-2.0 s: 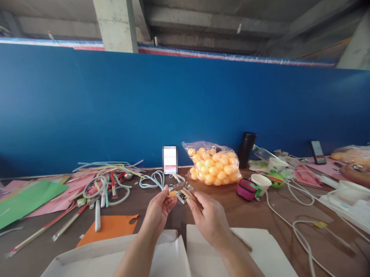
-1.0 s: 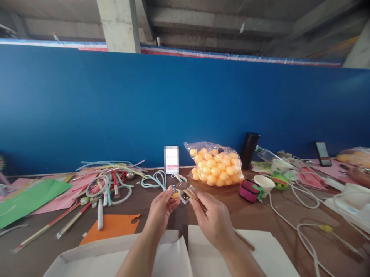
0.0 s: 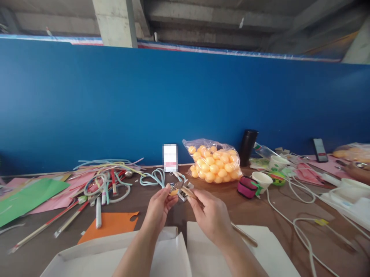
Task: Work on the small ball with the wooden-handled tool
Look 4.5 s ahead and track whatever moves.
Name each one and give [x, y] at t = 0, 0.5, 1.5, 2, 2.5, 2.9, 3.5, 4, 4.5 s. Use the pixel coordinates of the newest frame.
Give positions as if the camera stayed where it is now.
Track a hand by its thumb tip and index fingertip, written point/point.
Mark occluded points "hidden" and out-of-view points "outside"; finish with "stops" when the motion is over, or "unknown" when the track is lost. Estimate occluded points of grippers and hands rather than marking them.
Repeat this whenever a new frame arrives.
left hand: [170, 186]/[173, 189] [170, 186]/[172, 188] [164, 185]/[167, 184] [166, 186]/[171, 180] [164, 185]/[167, 178] [164, 185]/[167, 176] [166, 186]/[167, 176] [166, 185]/[168, 178] [167, 184]/[169, 187]
right hand: [193, 197]/[189, 193] [193, 197]/[189, 192] [196, 197]/[191, 187] [194, 199]/[190, 189] [190, 204]/[184, 194] [190, 203]/[186, 193] stops

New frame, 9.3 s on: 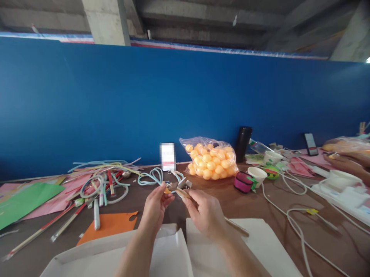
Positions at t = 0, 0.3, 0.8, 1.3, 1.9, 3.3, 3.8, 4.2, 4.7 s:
left hand: [165, 184]/[166, 186] [164, 183]/[166, 185] [164, 183]/[166, 187] [166, 184]/[167, 186] [163, 184]/[165, 186] [166, 185]/[166, 180] [164, 184]/[165, 180] [166, 184]/[167, 178] [165, 185]/[167, 178]

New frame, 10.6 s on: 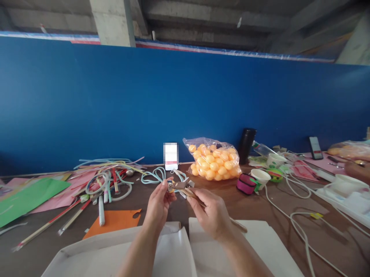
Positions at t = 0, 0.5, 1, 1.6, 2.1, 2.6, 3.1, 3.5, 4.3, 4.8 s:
left hand: [167, 181]/[172, 178] [167, 181]/[170, 181] [166, 181]/[168, 174] [166, 181]/[167, 183] [169, 181]/[168, 186] [169, 181]/[167, 187] [168, 181]/[167, 186] [168, 181]/[167, 186] [169, 180]/[168, 186] [163, 180]/[166, 182]

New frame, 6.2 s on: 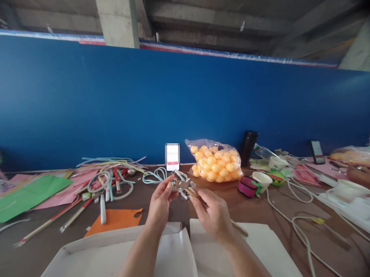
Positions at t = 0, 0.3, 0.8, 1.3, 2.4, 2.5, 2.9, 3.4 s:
small wooden-handled hammer: [194, 192] [194, 191] [194, 190] [194, 189] [194, 188] [197, 186] [197, 186] [193, 190]
left hand: [172, 182]/[173, 176] [173, 183]/[175, 176] [174, 184]/[176, 176] [176, 187]/[179, 177] stops
right hand: [195, 197]/[190, 190] [196, 196]/[191, 189] [197, 195]/[192, 188] [198, 195]/[192, 186] [199, 193]/[195, 188] [200, 192]/[195, 188] [200, 193]/[196, 191] [198, 194]/[194, 190]

